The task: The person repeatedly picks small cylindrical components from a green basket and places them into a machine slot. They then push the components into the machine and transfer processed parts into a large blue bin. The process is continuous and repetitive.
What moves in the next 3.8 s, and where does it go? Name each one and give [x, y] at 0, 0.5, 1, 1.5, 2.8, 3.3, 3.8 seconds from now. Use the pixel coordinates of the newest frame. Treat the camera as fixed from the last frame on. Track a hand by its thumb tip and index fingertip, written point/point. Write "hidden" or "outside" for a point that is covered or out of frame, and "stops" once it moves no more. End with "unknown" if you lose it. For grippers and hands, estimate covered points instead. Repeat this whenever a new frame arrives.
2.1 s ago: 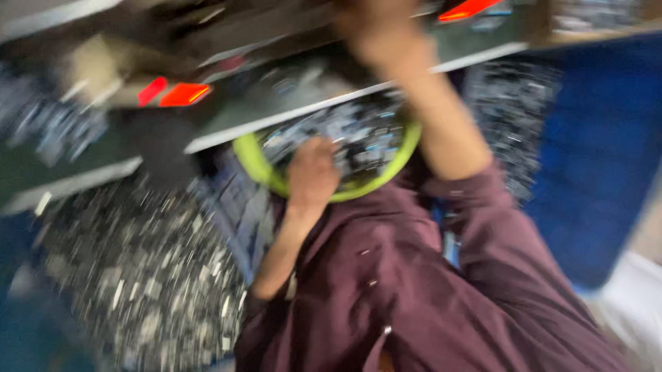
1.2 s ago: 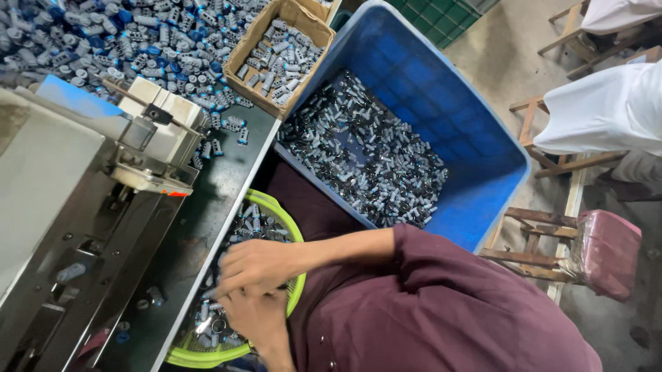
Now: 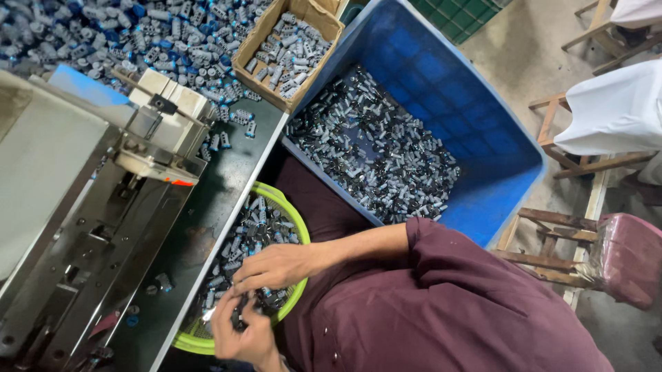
small grey-blue cylindrical component: hidden [238, 286] [210, 293] hidden [91, 245] hidden hidden
bunch of black metal clips: [239, 315] [232, 322] hidden hidden [227, 345] [259, 311] hidden
left hand: [245, 292]/[235, 295] [239, 304]/[233, 306] [219, 317]/[218, 310] [234, 324]/[243, 313] [236, 330]/[229, 327] [270, 308]/[256, 300] [275, 300]/[262, 299]
right hand: [255, 290]/[238, 290] [239, 283]/[237, 270] [222, 274]/[212, 281] [124, 247]/[84, 254] [235, 314]/[225, 300] [134, 253]/[105, 262] [135, 242]/[86, 248]

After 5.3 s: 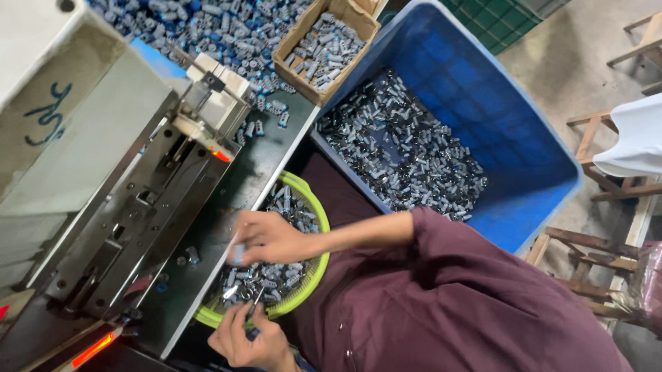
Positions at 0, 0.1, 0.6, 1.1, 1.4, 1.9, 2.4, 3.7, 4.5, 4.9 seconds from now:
small grey-blue cylindrical component: [239, 253] [202, 251] [118, 197] [131, 224] hidden hidden hidden hidden hidden hidden
small grey-blue cylindrical component: hidden hidden hidden [257, 306] [253, 300] [259, 265] hidden hidden hidden hidden
bunch of black metal clips: [251, 318] [249, 317] [264, 320] [238, 331] [246, 320] [252, 347] hidden [252, 309] [260, 292] [262, 286]
left hand: [254, 304]/[248, 307] [255, 304]/[248, 302] [246, 315]/[258, 313] [245, 320]/[238, 319] [256, 305]/[249, 303] [258, 323]/[245, 319] [301, 286]/[290, 273] [251, 294]/[245, 297] [254, 280]/[249, 277] [270, 271]/[264, 269]
right hand: [244, 260]/[240, 241] [216, 254]/[208, 237] [158, 227]/[109, 216] [261, 312]/[249, 306] [262, 293]/[251, 295] [258, 273]/[265, 260] [167, 218]/[139, 209] [261, 275]/[259, 263] [198, 194]/[163, 179] [211, 222]/[192, 211]

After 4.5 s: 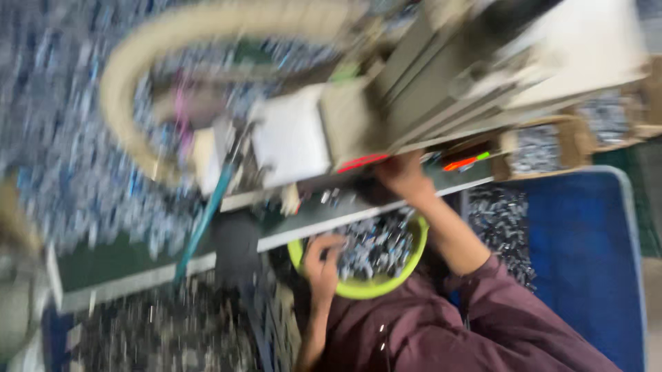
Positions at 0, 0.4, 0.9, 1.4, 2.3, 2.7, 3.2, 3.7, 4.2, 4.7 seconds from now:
small grey-blue cylindrical component: hidden hidden hidden hidden [355, 260] [371, 233] [361, 190] hidden hidden hidden
bunch of black metal clips: [325, 261] [319, 259] [324, 256] [333, 267] [329, 269] [331, 273] [333, 279] [336, 281] [339, 283] [350, 270]
left hand: [335, 249]/[336, 243] [333, 254]/[331, 249] [334, 250]/[335, 246] [334, 266]/[332, 258] [341, 267]/[342, 263] [345, 271]/[346, 269] [349, 272]/[351, 268] [329, 268]/[335, 273] [350, 280]/[345, 273] [365, 263]/[361, 260]
right hand: [373, 163]/[377, 136] [356, 185]/[353, 168] [352, 266]/[350, 246] [356, 272]/[357, 256] [367, 268]/[366, 257] [370, 240]/[373, 234] [367, 189]/[373, 187] [356, 176]/[346, 174] [359, 269]/[360, 260] [370, 259]/[382, 251]

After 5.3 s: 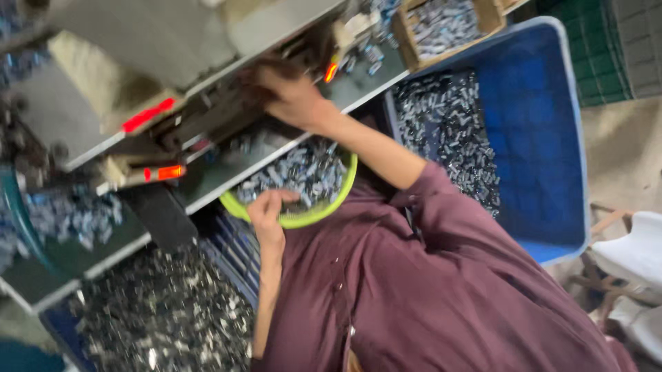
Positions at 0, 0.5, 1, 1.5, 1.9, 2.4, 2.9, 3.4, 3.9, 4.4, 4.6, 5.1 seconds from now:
small grey-blue cylindrical component: hidden hidden hidden hidden [296, 192] [303, 152] [280, 117] [255, 78] hidden hidden hidden hidden
small grey-blue cylindrical component: hidden hidden hidden hidden hidden hidden hidden hidden hidden [303, 180] [304, 179] [330, 123]
bunch of black metal clips: [292, 202] [295, 202] [297, 203] [290, 212] [281, 203] [290, 211] [290, 212] [287, 213] [279, 186] [281, 195] [282, 199] [284, 210]
left hand: [278, 195]/[290, 199] [291, 190]/[295, 194] [296, 188]/[298, 191] [287, 196]/[289, 196] [292, 197]/[288, 188] [286, 202]/[290, 201] [284, 203]/[290, 205] [282, 205]/[287, 204] [296, 188]/[291, 183] [296, 197]/[294, 193] [296, 202]/[294, 191] [279, 201]/[288, 203]
right hand: [261, 102]/[251, 86] [243, 96]/[239, 82] [247, 89]/[236, 69] [304, 196]/[300, 189] [301, 193]/[295, 187] [300, 152]/[299, 143] [240, 97]/[232, 72] [296, 176]/[290, 168] [309, 171]/[297, 164] [311, 181]/[315, 170] [308, 180]/[317, 170] [333, 133]/[332, 118]

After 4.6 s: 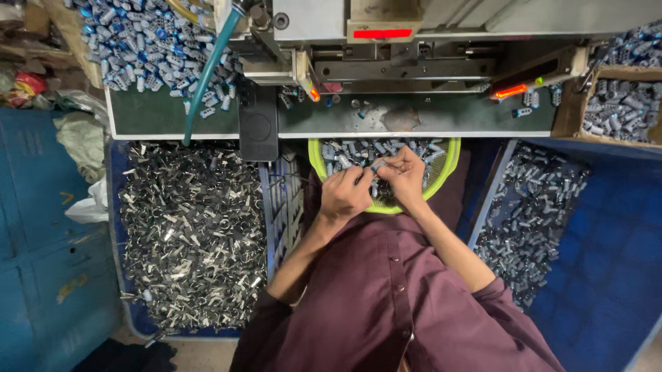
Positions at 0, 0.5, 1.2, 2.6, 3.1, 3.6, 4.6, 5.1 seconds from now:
small grey-blue cylindrical component: [378, 164] [436, 127] hidden hidden hidden hidden hidden hidden
bunch of black metal clips: hidden hidden hidden hidden hidden hidden [387, 162] [353, 156]
left hand: [363, 180]/[368, 169] [355, 170]/[359, 177] [341, 164]/[350, 175] [268, 205]/[259, 197] [377, 163]/[380, 157] [392, 161]/[410, 149] [377, 172]/[385, 163] [359, 161]/[357, 151]
right hand: [377, 167]/[390, 162] [434, 137]/[440, 123] [442, 55]/[428, 47] [408, 144]/[424, 135] unknown

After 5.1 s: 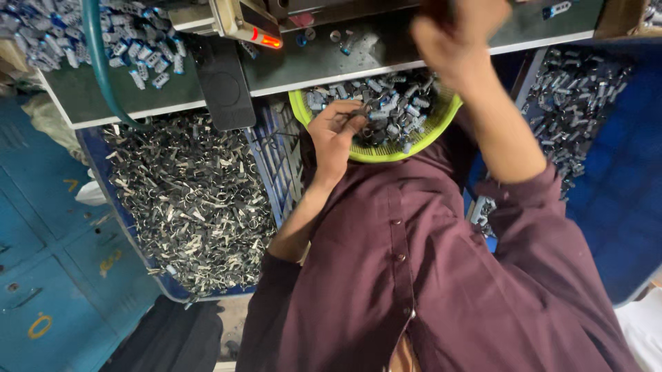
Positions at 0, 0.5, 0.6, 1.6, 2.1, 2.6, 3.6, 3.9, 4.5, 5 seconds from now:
small grey-blue cylindrical component: hidden hidden hidden hidden hidden hidden [403, 109] [416, 94] hidden hidden
bunch of black metal clips: [357, 114] [347, 118] [348, 118] [359, 120] [381, 136] [365, 139] [375, 121] [378, 125] [361, 140] [355, 132]
left hand: [365, 118]/[361, 107] [365, 120]/[360, 110] [365, 121]/[363, 108] [370, 125]/[368, 112] [386, 128]/[385, 136] [366, 121]/[364, 127] [390, 115]/[388, 110] [394, 119]/[389, 116] [383, 134]/[374, 149] [379, 127]/[371, 140]

